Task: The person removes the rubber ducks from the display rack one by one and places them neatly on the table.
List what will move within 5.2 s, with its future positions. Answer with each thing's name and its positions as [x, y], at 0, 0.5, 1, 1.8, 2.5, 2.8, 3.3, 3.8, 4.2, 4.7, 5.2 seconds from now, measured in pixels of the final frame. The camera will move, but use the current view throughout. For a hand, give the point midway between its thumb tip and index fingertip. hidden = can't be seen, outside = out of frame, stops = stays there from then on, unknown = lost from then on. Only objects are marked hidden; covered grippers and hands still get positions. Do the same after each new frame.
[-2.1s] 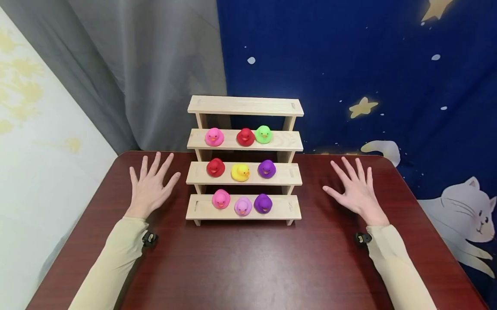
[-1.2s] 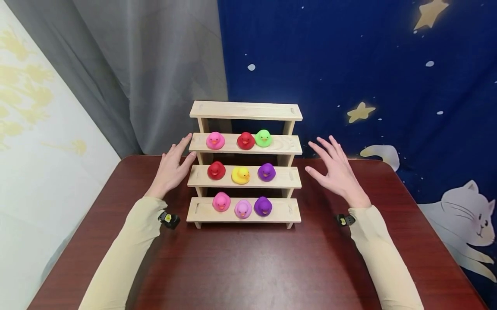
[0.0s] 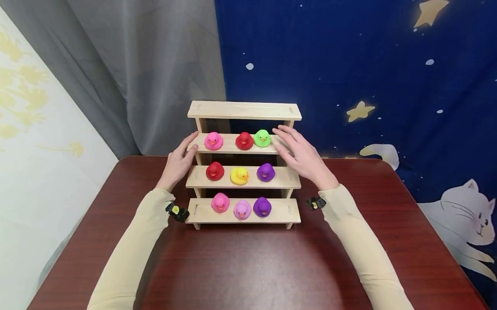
green rubber duck: [262, 139] [263, 139] [264, 140] [275, 142] [288, 144] [293, 143] [303, 145] [309, 146] [312, 151] [310, 161] [310, 170]
right hand: [270, 139] [258, 134] [258, 135] [270, 138] [284, 138] [290, 138] [299, 140] [307, 142] [309, 148] [307, 158] [306, 167]

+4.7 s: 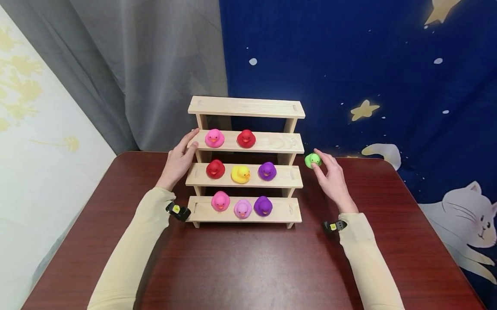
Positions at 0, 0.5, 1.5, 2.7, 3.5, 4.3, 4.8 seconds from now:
green rubber duck: [312, 160] [312, 169] [314, 181] stops
right hand: [310, 157] [308, 166] [310, 178] [311, 174] [308, 162] [297, 151] [288, 147]

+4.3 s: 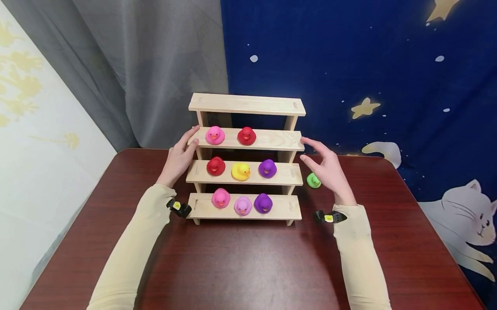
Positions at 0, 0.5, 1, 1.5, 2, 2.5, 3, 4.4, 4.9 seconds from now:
red rubber duck: [247, 135] [247, 135] [247, 135] [247, 135] [247, 135] [246, 136] [246, 137] [261, 142] [270, 143]
right hand: [298, 148] [289, 145] [281, 140] [270, 133] [255, 133] [244, 134] [242, 132] [259, 138] [268, 140]

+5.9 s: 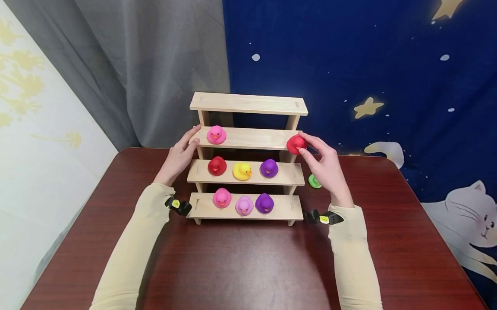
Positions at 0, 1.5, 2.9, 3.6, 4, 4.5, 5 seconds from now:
red rubber duck: [296, 145] [327, 153] [333, 174] [333, 182] stops
right hand: [295, 142] [326, 152] [333, 173] [331, 179] [333, 180] [331, 169] [326, 161]

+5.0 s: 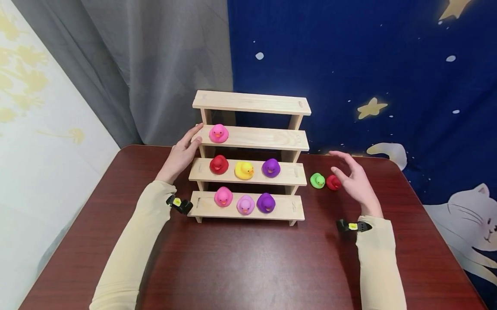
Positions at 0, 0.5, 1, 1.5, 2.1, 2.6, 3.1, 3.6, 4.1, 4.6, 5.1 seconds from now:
pink rubber duck: [219, 133] [219, 133] [219, 133] [219, 133] [219, 133] [219, 133] [219, 133] [219, 133] [218, 136] [224, 140] [236, 142]
right hand: [328, 161] [320, 157] [307, 149] [292, 145] [272, 140] [249, 139] [230, 137] [216, 128] [211, 132] [217, 135] [232, 138]

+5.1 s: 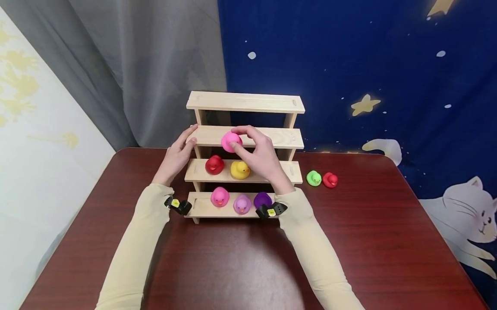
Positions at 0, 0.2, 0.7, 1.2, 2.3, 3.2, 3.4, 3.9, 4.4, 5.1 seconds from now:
pink rubber duck: [231, 142] [238, 144] [258, 148] [284, 148] [327, 152] [348, 169] [348, 173] [348, 176] [346, 178] [346, 181]
right hand: [227, 137] [233, 139] [254, 144] [282, 145] [328, 150] [350, 167] [350, 171] [348, 174] [347, 176] [347, 178]

